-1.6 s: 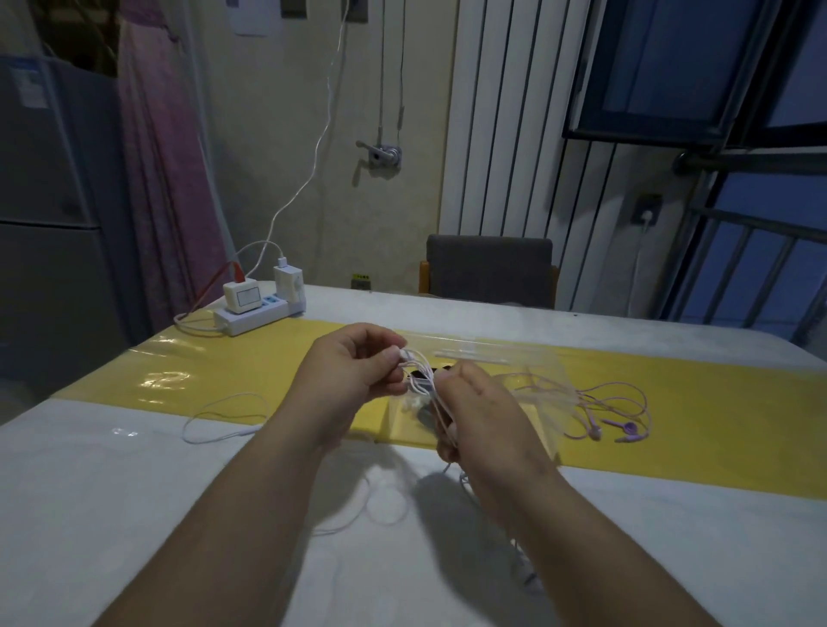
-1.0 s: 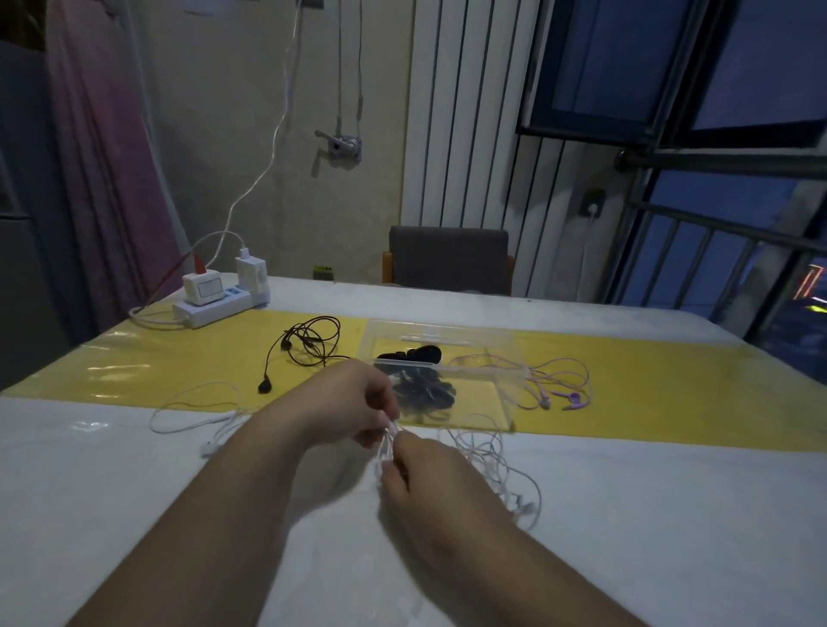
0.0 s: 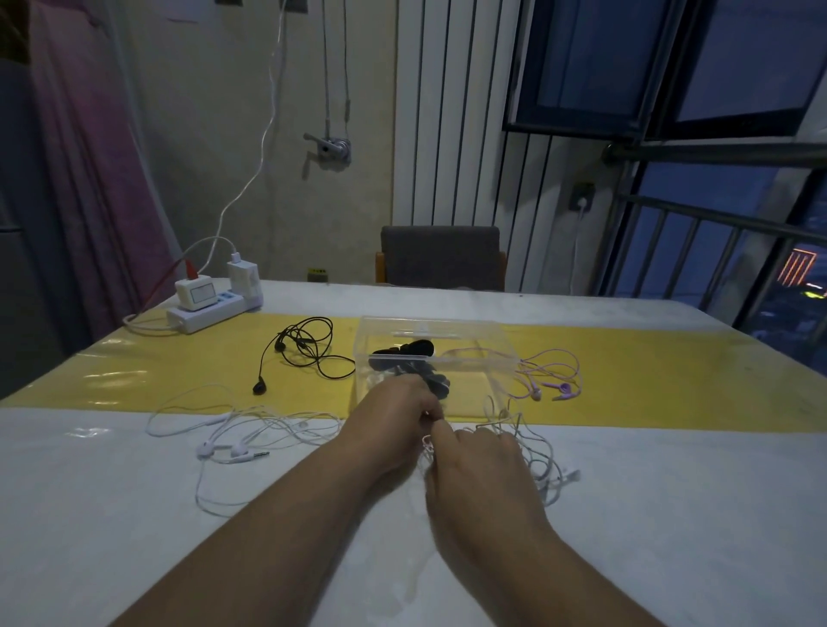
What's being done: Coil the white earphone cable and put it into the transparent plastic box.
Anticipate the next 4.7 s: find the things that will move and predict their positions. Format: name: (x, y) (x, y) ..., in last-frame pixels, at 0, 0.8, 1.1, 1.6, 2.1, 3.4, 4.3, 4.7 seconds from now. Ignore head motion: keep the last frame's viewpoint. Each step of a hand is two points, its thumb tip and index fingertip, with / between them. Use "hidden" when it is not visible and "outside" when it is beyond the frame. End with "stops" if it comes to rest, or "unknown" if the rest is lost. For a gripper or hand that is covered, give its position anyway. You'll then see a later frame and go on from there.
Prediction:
white wired earphones: (239, 440) (239, 440) (239, 440) (239, 440) (279, 422) (283, 371) (274, 397) (294, 420)
left hand: (431, 416)/(447, 416) (426, 411)/(439, 406) (425, 418)/(437, 404) (318, 368)/(356, 359) (291, 419)/(288, 417) (309, 382)/(312, 389) (238, 313)/(246, 320) (238, 345)/(253, 343)
right hand: (447, 504)/(442, 465) (452, 449)/(463, 459) (455, 413)/(463, 407) (376, 379)/(370, 384) (316, 422)/(313, 417) (382, 322)/(374, 334) (374, 355)/(378, 372) (340, 415)/(353, 407)

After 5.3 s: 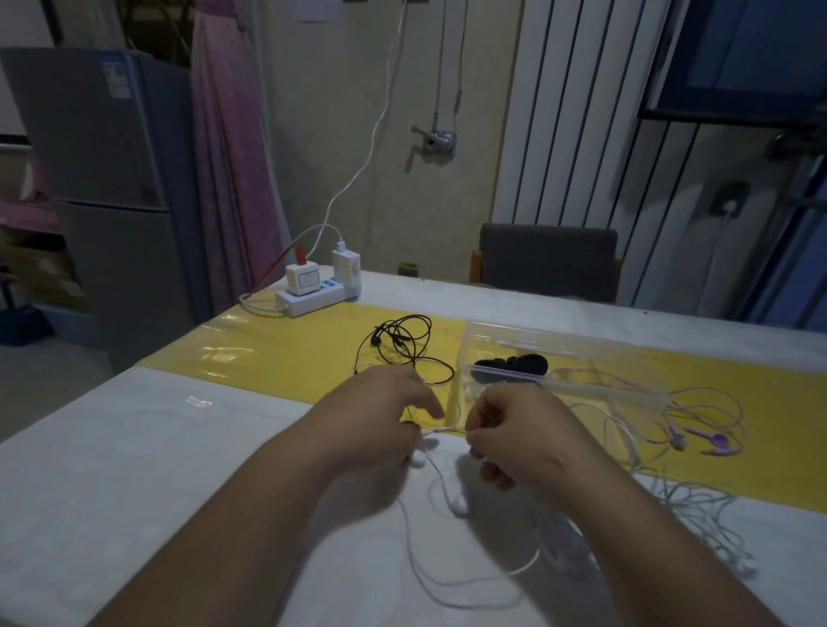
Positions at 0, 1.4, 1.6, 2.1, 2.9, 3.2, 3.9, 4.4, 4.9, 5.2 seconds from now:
white wired earphones: (435, 465) (426, 458) (427, 457) (422, 448) (433, 458) (442, 459) (449, 460) (428, 378) (437, 396) (445, 407)
left hand: (420, 423)/(444, 412) (395, 417)/(400, 415) (414, 440)/(404, 430) (395, 413)/(389, 408) (417, 439)/(430, 427) (451, 478)/(448, 439) (454, 468)/(452, 452) (431, 351)/(426, 352) (441, 381)/(435, 384) (443, 393)/(440, 394)
right hand: (483, 430)/(470, 438) (460, 439)/(451, 421) (457, 435)/(441, 413) (463, 394)/(465, 405) (460, 408)/(456, 411) (455, 408)/(450, 407) (486, 403)/(462, 399) (482, 382)/(472, 361) (439, 419)/(434, 327) (441, 402)/(440, 352)

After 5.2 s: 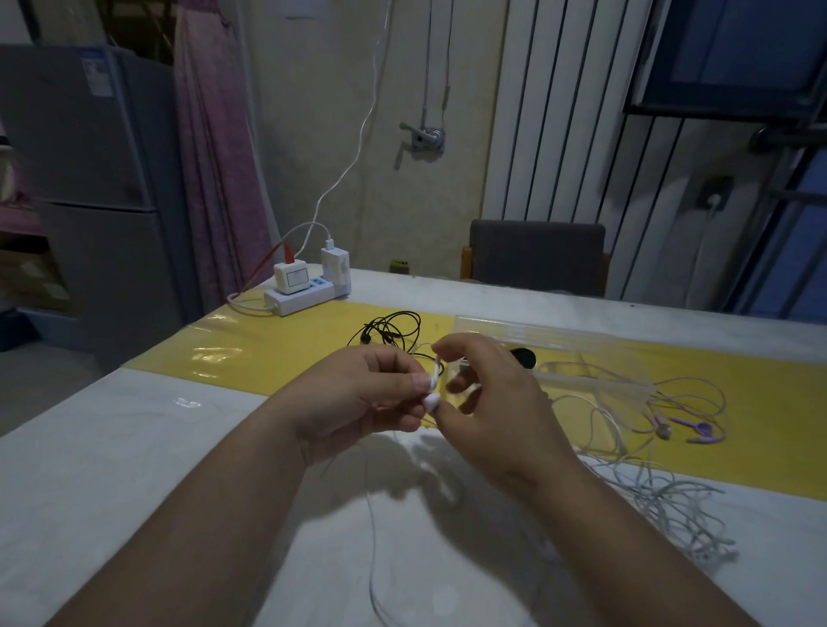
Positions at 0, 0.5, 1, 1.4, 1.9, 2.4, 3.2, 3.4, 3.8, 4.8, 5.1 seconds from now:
white wired earphones: (432, 401) (434, 409) (443, 393) (414, 389) (394, 420) (391, 424) (437, 369) (435, 377) (424, 380) (421, 392) (419, 385)
left hand: (430, 388)/(428, 389) (436, 395)/(419, 400) (435, 419)/(437, 307) (374, 318)/(373, 338) (393, 369)/(382, 380) (384, 355)/(372, 367) (345, 367)/(336, 383) (352, 357)/(349, 378) (390, 349)/(399, 353) (340, 310)/(343, 348) (371, 312)/(340, 298)
right hand: (429, 397)/(426, 347) (421, 403)/(420, 388) (457, 378)/(459, 368) (516, 354)/(538, 351) (429, 470)/(424, 411) (379, 463)/(385, 449) (558, 294)/(552, 327) (543, 308)/(536, 335) (465, 345)/(462, 380) (442, 362)/(438, 386) (436, 364)/(431, 389)

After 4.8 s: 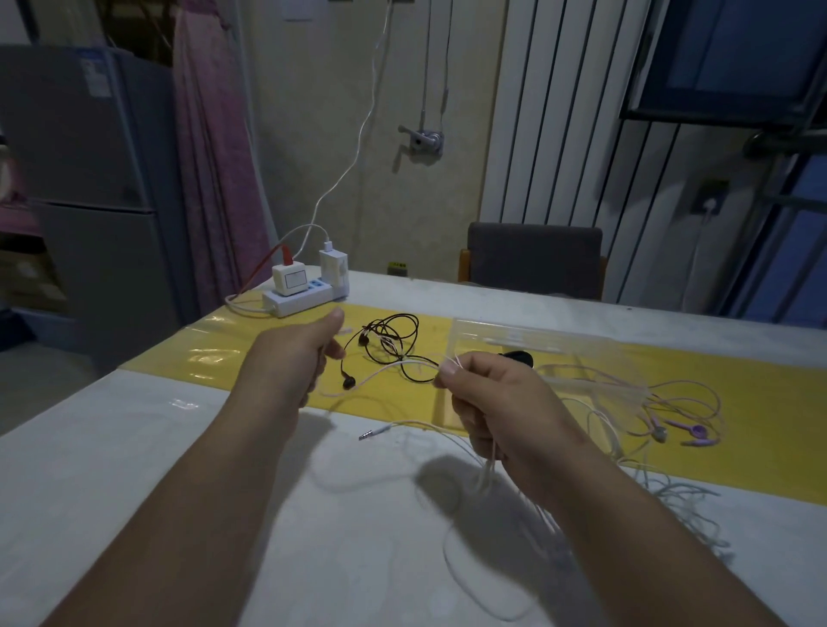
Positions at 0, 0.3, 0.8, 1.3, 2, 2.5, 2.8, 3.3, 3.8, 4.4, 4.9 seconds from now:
white wired earphones: (420, 394) (418, 388) (425, 389) (422, 395) (432, 399) (428, 386) (428, 378) (435, 377) (443, 378) (431, 378) (439, 372)
left hand: (339, 313)/(342, 350) (370, 315)/(339, 301) (395, 331)/(392, 352) (323, 316)/(306, 287) (415, 353)/(424, 338) (354, 308)/(350, 317) (314, 317)/(311, 324) (359, 343)/(367, 285) (420, 347)/(417, 348) (338, 333)/(346, 317) (419, 343)/(412, 351)
right hand: (441, 365)/(437, 389) (434, 366)/(430, 391) (437, 363)/(437, 396) (451, 365)/(451, 391) (445, 365)/(443, 386) (460, 373)/(453, 389) (472, 354)/(464, 374) (462, 357)/(452, 375) (453, 365)/(453, 385) (473, 337)/(469, 372) (457, 354)/(457, 388)

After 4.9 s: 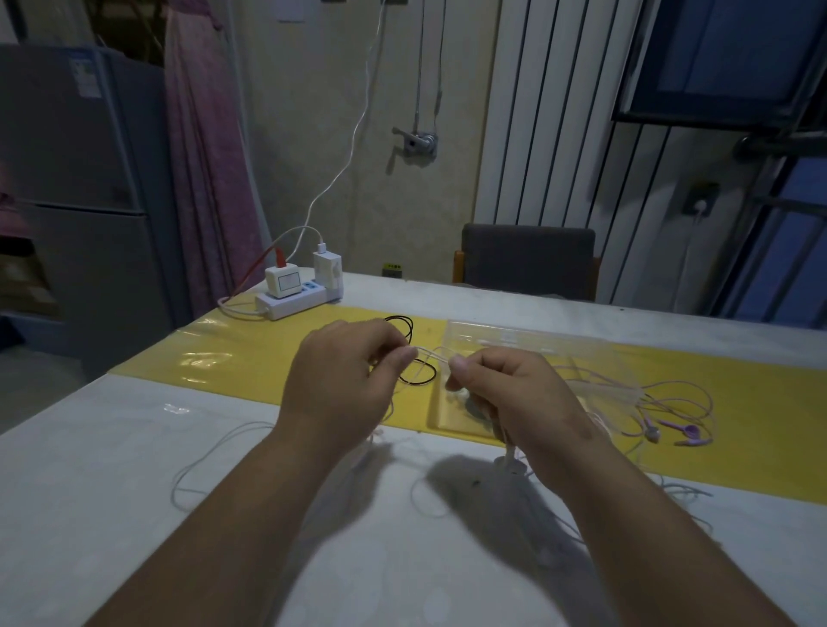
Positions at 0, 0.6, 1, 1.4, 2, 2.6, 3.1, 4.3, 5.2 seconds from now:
white wired earphones: (433, 375) (432, 375) (432, 371) (450, 355) (463, 347) (421, 375) (400, 364) (393, 397) (418, 406)
left hand: (412, 345)/(405, 354) (419, 387)/(437, 332) (438, 384)/(423, 323) (432, 382)/(388, 394) (407, 398)/(402, 400) (411, 357)/(405, 351) (301, 299)/(311, 308) (315, 305)/(320, 333) (398, 340)/(427, 351)
right hand: (450, 357)/(451, 391) (453, 364)/(450, 389) (460, 352)/(458, 383) (504, 319)/(493, 349) (572, 303)/(546, 325) (401, 390)/(404, 375) (429, 381)/(438, 413) (435, 382)/(429, 414) (459, 360)/(454, 358)

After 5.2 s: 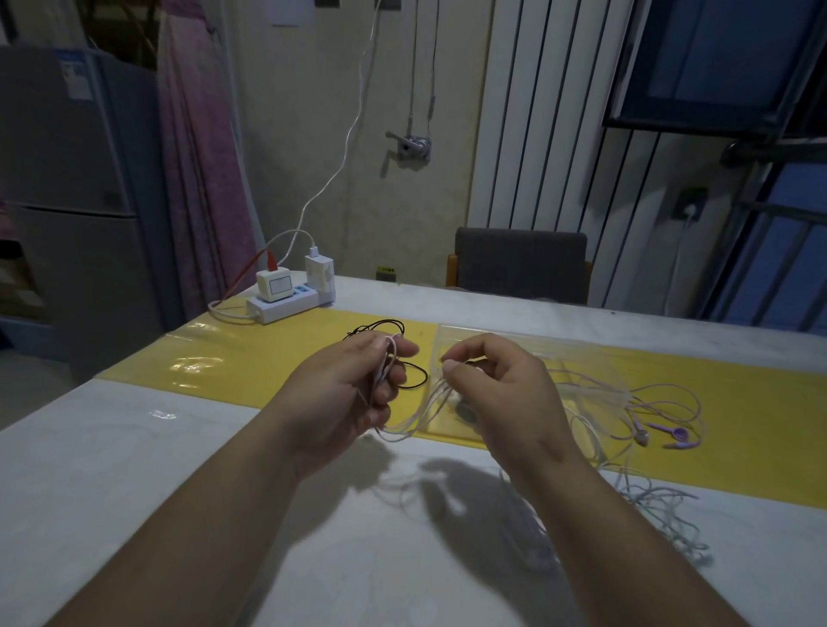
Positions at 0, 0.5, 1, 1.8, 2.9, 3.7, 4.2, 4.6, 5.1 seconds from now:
white wired earphones: (407, 411) (401, 415) (408, 414) (411, 422) (430, 386) (482, 474) (503, 476) (497, 487) (488, 479)
left hand: (387, 344)/(417, 355) (389, 356)/(382, 368) (412, 387)/(396, 384) (416, 408)/(412, 394) (379, 370)/(381, 357) (467, 443)/(475, 436) (504, 452)/(514, 442) (495, 455)/(512, 456) (449, 423)/(494, 424)
right hand: (447, 365)/(443, 362) (439, 373)/(433, 375) (429, 379)/(427, 367) (426, 386)/(433, 386) (445, 370)/(451, 397) (482, 511)/(490, 501) (499, 579)/(519, 550) (508, 486)/(507, 489) (506, 426)/(529, 440)

